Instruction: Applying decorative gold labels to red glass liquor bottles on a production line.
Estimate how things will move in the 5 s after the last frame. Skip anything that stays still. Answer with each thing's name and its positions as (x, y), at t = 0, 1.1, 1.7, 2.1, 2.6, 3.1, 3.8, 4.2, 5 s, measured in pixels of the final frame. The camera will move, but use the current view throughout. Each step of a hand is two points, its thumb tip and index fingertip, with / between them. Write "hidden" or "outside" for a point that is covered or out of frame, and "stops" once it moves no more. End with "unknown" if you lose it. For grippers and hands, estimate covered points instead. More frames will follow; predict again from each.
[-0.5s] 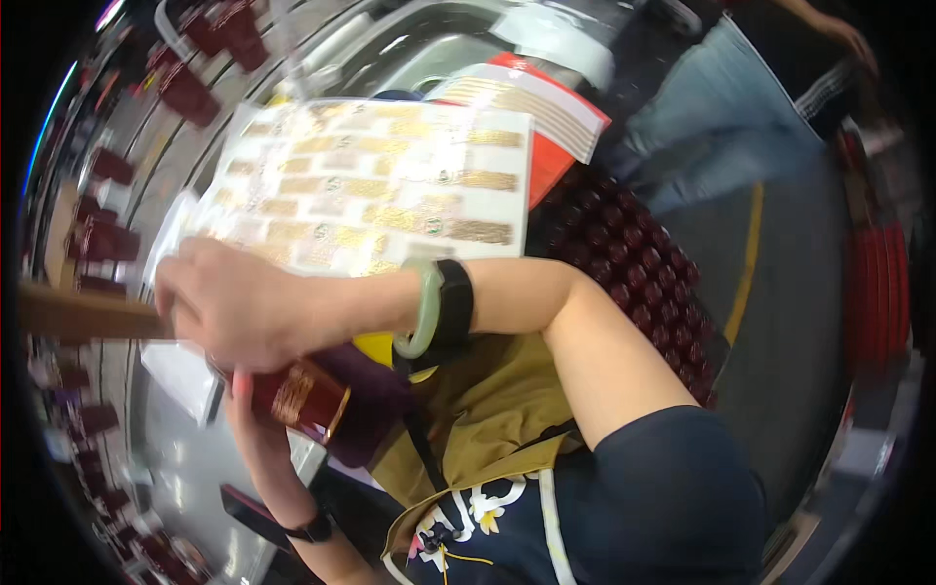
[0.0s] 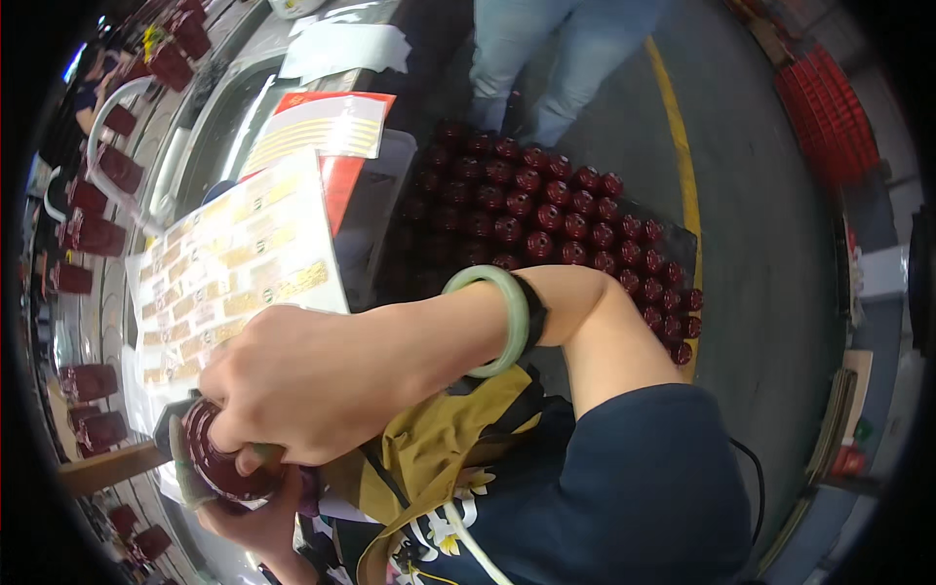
red glass bottle with gold label: (227, 453) (678, 240) (671, 240) (673, 244) (673, 244) (673, 244) (673, 244) hidden hidden
red glass bottle: hidden hidden hidden hidden hidden hidden hidden (129, 516) (103, 461)
left hand: (280, 457)/(181, 426) (179, 558)/(152, 547) (223, 582)/(202, 577) (227, 560)/(206, 559) (232, 540)/(219, 548) (233, 528)/(218, 533) (233, 533)/(217, 534) (212, 535)/(200, 540) (100, 431)/(99, 468)
right hand: (270, 461)/(264, 446) (684, 239)/(687, 239) (657, 225)/(657, 219) (511, 260)/(514, 245) (562, 280)/(571, 270) (615, 308)/(627, 301) (685, 321)/(688, 319) (585, 212)/(587, 195) (97, 235)/(74, 219)

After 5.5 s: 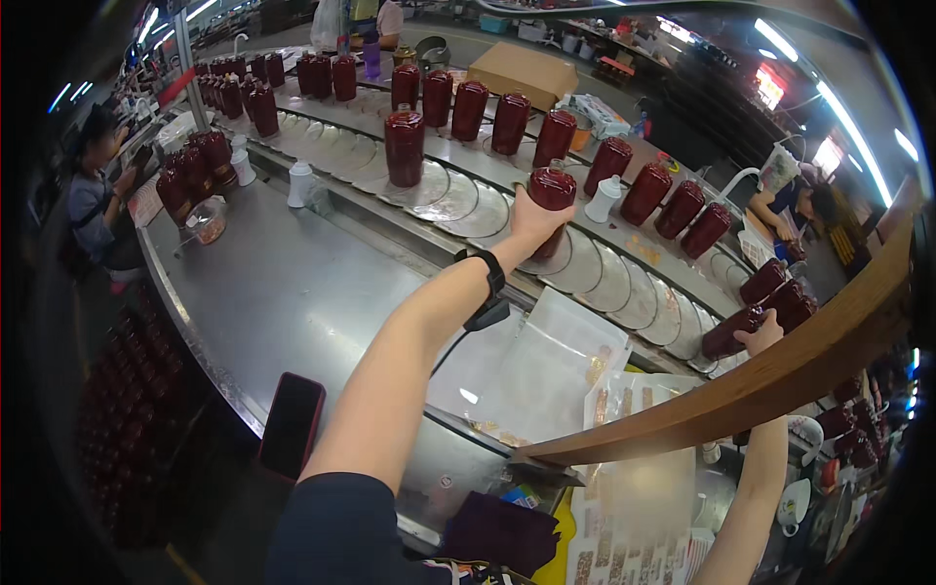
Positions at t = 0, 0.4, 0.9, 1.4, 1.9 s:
red glass bottle: (547, 214) (453, 219) (540, 196) (521, 199) (521, 199)
red glass bottle: (733, 332) (733, 328) (625, 255) (635, 270) (667, 290)
red glass bottle: (404, 148) (404, 148) (404, 148) (495, 167) (527, 188)
left hand: (574, 209)/(532, 189) (501, 235)/(469, 194) (583, 219)/(541, 191) (532, 161)/(498, 137) (567, 195)/(533, 159)
right hand: (742, 339)/(764, 317) (739, 329)/(761, 315) (649, 269)/(674, 248) (657, 279)/(686, 259) (685, 296)/(716, 273)

